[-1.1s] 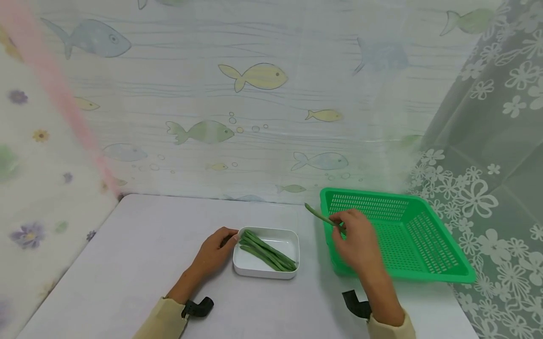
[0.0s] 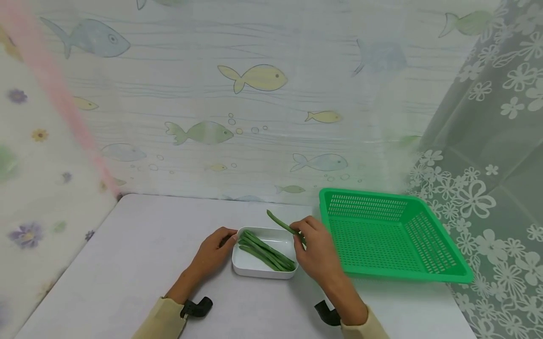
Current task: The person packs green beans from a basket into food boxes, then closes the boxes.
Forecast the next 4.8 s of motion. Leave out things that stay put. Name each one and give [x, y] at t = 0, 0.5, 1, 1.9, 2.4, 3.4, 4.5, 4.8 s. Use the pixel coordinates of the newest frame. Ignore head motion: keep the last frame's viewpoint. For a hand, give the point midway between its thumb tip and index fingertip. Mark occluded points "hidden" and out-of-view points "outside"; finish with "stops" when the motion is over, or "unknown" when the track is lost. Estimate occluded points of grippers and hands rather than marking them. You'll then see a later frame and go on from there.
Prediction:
green bean: [285, 227] [272, 231] [260, 241] [262, 245] [262, 244] [263, 244] hidden hidden
left hand: [236, 235] [236, 235] [236, 235] [237, 235] [236, 235] [236, 235] [234, 222] [233, 212]
right hand: [290, 233] [276, 236] [266, 242] [265, 252] [265, 252] [269, 245] [287, 219] [294, 216]

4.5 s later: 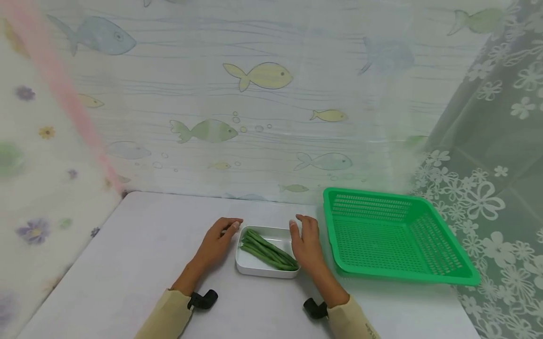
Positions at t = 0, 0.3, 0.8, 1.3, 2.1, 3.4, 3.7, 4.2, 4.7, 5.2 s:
left hand: [237, 222] [236, 212] [241, 205] [242, 208] [243, 209] [241, 200] [239, 200] [239, 202] [241, 208] [241, 216]
right hand: [291, 219] [298, 216] [303, 212] [302, 212] [300, 213] [300, 205] [300, 205] [302, 206] [305, 211] [308, 216]

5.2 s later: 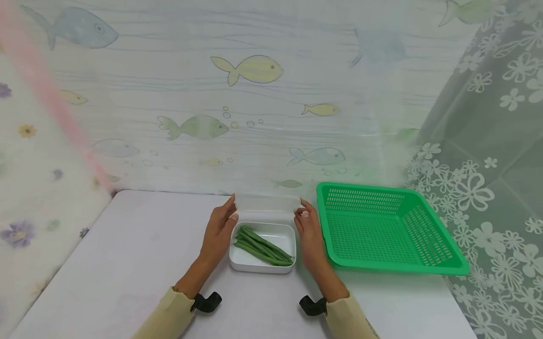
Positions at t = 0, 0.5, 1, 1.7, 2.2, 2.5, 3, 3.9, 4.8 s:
translucent plastic box lid: [267, 206] [266, 213] [264, 224] [263, 237] stops
left hand: [233, 205] [234, 214] [230, 224] [232, 238] [231, 239] [232, 240] [231, 239] [233, 231] [233, 232]
right hand: [299, 206] [297, 214] [292, 228] [291, 238] [287, 240] [287, 240] [291, 235] stops

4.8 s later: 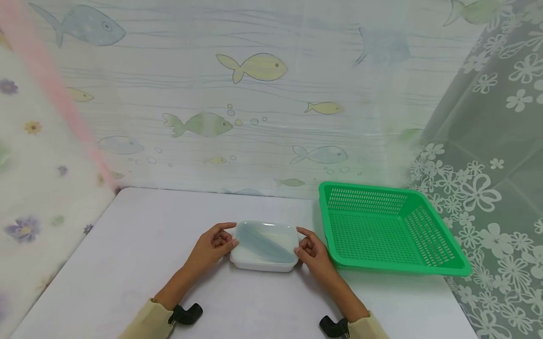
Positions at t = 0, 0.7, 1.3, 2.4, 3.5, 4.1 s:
left hand: [235, 234] [239, 235] [261, 230] [265, 231] [266, 236] [267, 237]
right hand: [293, 238] [293, 238] [274, 230] [270, 232] [271, 239] [272, 240]

